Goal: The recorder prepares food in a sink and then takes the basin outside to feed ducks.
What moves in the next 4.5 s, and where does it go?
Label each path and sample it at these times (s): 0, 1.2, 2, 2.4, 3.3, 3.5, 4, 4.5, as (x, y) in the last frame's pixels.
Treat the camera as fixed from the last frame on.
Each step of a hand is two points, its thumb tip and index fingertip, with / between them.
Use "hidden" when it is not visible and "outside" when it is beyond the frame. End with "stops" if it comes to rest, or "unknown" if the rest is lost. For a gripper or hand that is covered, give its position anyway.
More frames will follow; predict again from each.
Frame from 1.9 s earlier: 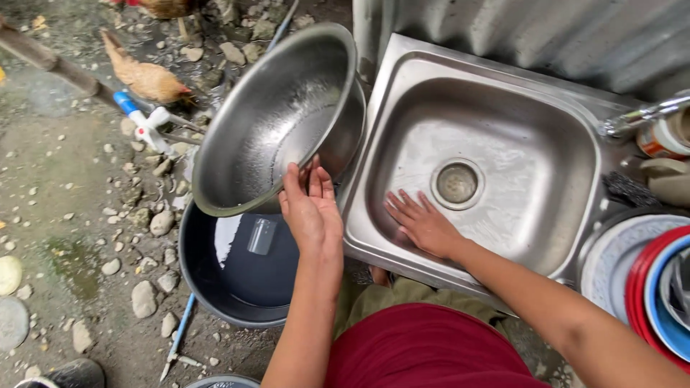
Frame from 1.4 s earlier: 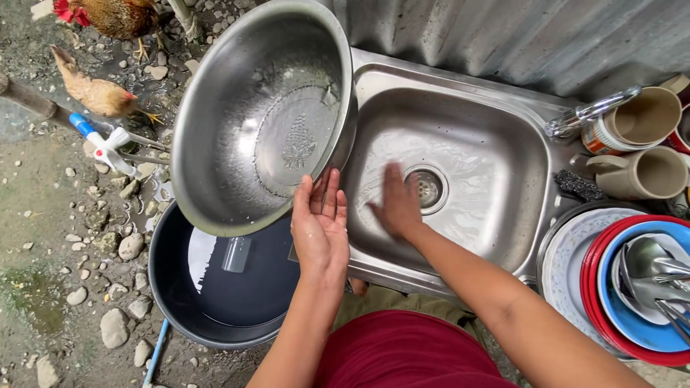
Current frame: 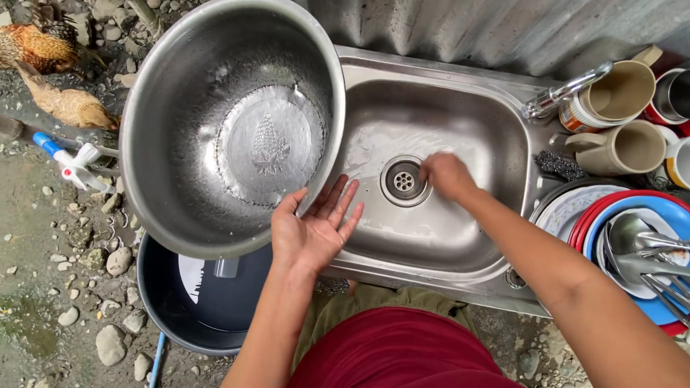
large steel basin: (234, 127) (178, 315) (150, 288) (189, 297) (231, 246) (215, 222) (278, 138) (250, 198)
translucent plastic cup: (226, 266) (226, 266) (245, 216) (242, 187) (180, 190) (353, 184) (509, 225) (462, 224)
left hand: (306, 190)/(332, 176) (220, 322)/(241, 300) (222, 303)/(225, 300) (253, 328)/(255, 326) (260, 340)/(262, 342) (246, 327)/(253, 329) (297, 274)/(278, 266) (262, 292)/(273, 288)
right hand: (434, 172)/(423, 176) (289, 222)/(288, 234) (270, 225)/(267, 226) (301, 193)/(299, 176) (272, 163)/(269, 110) (407, 143)/(400, 94) (508, 221)/(518, 188) (475, 208)/(479, 166)

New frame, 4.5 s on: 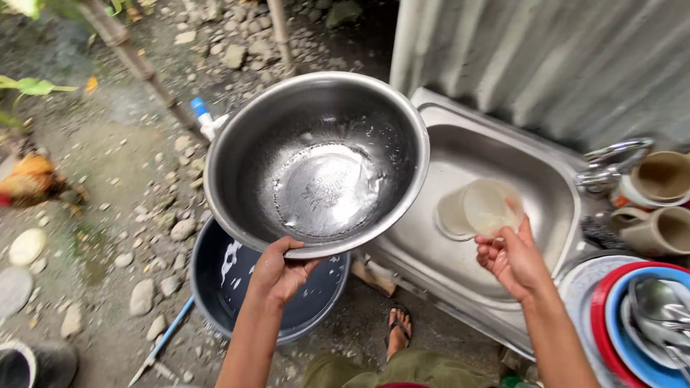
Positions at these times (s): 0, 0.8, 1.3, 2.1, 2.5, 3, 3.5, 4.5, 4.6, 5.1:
large steel basin: (316, 165) (207, 224) (240, 195) (472, 100) (453, 124) (262, 132) (253, 149) (195, 168) (172, 181) (199, 151)
translucent plastic cup: (479, 210) (418, 234) (428, 234) (555, 263) (563, 217) (501, 193) (448, 54) (350, 146) (333, 157) (317, 205)
left hand: (298, 241)/(306, 243) (231, 280)/(235, 277) (257, 283)/(257, 289) (396, 214)/(371, 168) (372, 201)/(363, 160) (262, 231)/(263, 234) (251, 238)/(253, 241) (234, 261)/(234, 263) (223, 270)/(225, 271) (230, 241)/(232, 242)
right hand: (496, 235)/(509, 203) (447, 252)/(449, 215) (454, 254)/(457, 218) (569, 295)/(586, 265) (559, 254)/(578, 233) (502, 226)/(521, 221) (465, 72)/(469, 59) (375, 152)/(368, 142) (357, 160)/(350, 150) (366, 170)/(360, 161)

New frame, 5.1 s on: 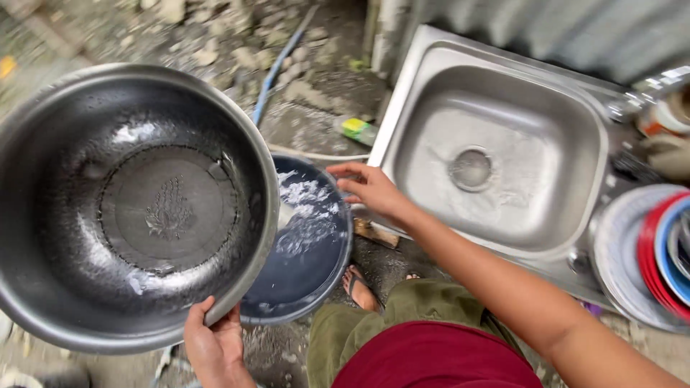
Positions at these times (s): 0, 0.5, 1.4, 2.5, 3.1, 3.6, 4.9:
large steel basin: (132, 208) (307, 115) (353, 102) (339, 87) (334, 90) (333, 89) (347, 75)
left hand: (203, 300)/(206, 300) (307, 237)/(308, 238) (398, 211)/(398, 210) (393, 173)/(403, 166) (390, 176)/(401, 169) (396, 172)/(406, 167) (394, 165)/(408, 162)
right hand: (339, 184)/(330, 172) (509, 204)/(494, 191) (499, 198)/(504, 180) (482, 225)/(474, 233) (448, 201)/(437, 178) (492, 193)/(493, 178) (459, 109)/(446, 117)

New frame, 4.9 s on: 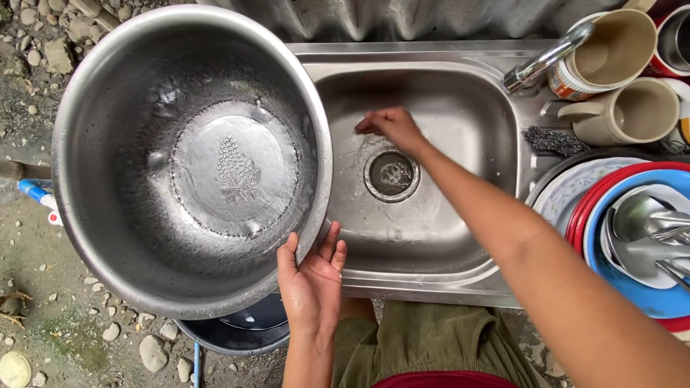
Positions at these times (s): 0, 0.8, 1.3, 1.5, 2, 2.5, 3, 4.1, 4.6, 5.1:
large steel basin: (192, 162) (176, 185) (183, 182) (171, 185) (177, 188) (172, 191) (182, 204) (182, 183) (177, 185) (174, 190)
left hand: (291, 236)/(309, 222) (290, 238)/(310, 219) (292, 238)/(314, 217) (286, 237)/(307, 215) (295, 236)/(318, 217) (296, 238)/(320, 220) (298, 238)/(320, 219) (300, 231)/(319, 211) stops
right hand: (368, 114)/(359, 126) (472, 141)/(460, 137) (456, 123)/(450, 118) (387, 164)/(382, 162) (394, 190)/(387, 171) (398, 187)/(391, 173) (415, 194)/(399, 170) (409, 184)/(398, 181) (384, 170)/(370, 161) (397, 183)/(381, 181)

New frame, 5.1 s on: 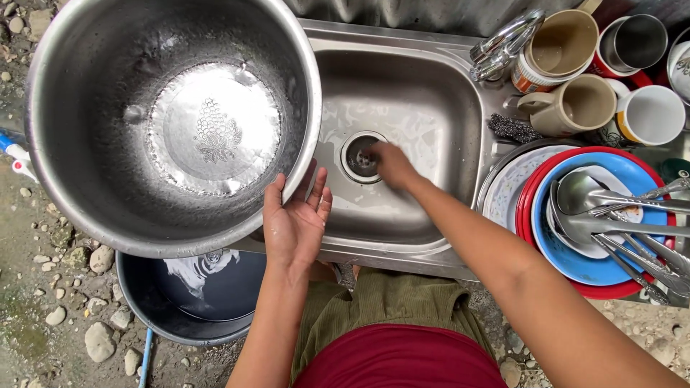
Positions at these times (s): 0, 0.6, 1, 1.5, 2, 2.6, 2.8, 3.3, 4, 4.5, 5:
large steel basin: (174, 116) (174, 111) (183, 106) (233, 88) (270, 86) (198, 68) (243, 79) (454, 103) (317, 102) (354, 125) (401, 131)
left hand: (279, 177)/(302, 164) (279, 174)/(303, 162) (290, 174)/(308, 165) (294, 216)/(297, 218) (288, 225)/(295, 225) (261, 211)/(261, 206) (274, 220)/(271, 216) (360, 203)/(294, 170) (319, 223)/(323, 222) (339, 220)/(349, 226) (384, 230)/(398, 257)
right hand: (377, 165)/(362, 162) (348, 159)/(334, 132) (368, 148)/(363, 119) (432, 167)/(419, 143) (430, 146)/(439, 114) (380, 184)/(392, 146) (391, 145)/(385, 144) (399, 126)/(388, 127) (449, 163)/(474, 145) (463, 191)/(481, 184) (478, 219)/(510, 203)

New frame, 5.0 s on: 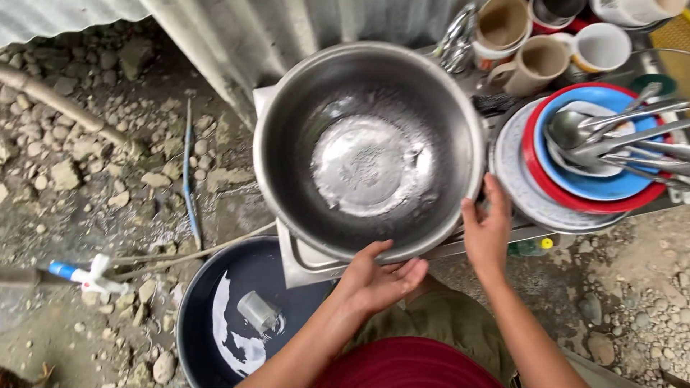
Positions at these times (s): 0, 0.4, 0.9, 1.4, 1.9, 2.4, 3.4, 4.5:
large steel basin: (370, 153) (365, 150) (365, 150) (365, 150) (365, 150) (365, 150) (352, 147) (309, 139)
chrome sink faucet: (457, 38) (457, 38) (457, 38) (446, 29) (435, 39) stops
left hand: (387, 241)/(410, 260) (394, 209)/(413, 205) (403, 124)/(418, 107) (408, 102)/(417, 87) (399, 82)/(405, 78) (431, 98)/(436, 94) (266, 163)/(259, 151) (244, 130)/(225, 167)
right hand: (462, 200)/(484, 177) (452, 196)/(456, 175) (460, 82)/(464, 44) (437, 96)/(425, 36) (400, 63)/(403, 25) (387, 79)/(391, 100) (382, 122)/(376, 117) (352, 176)/(330, 160)

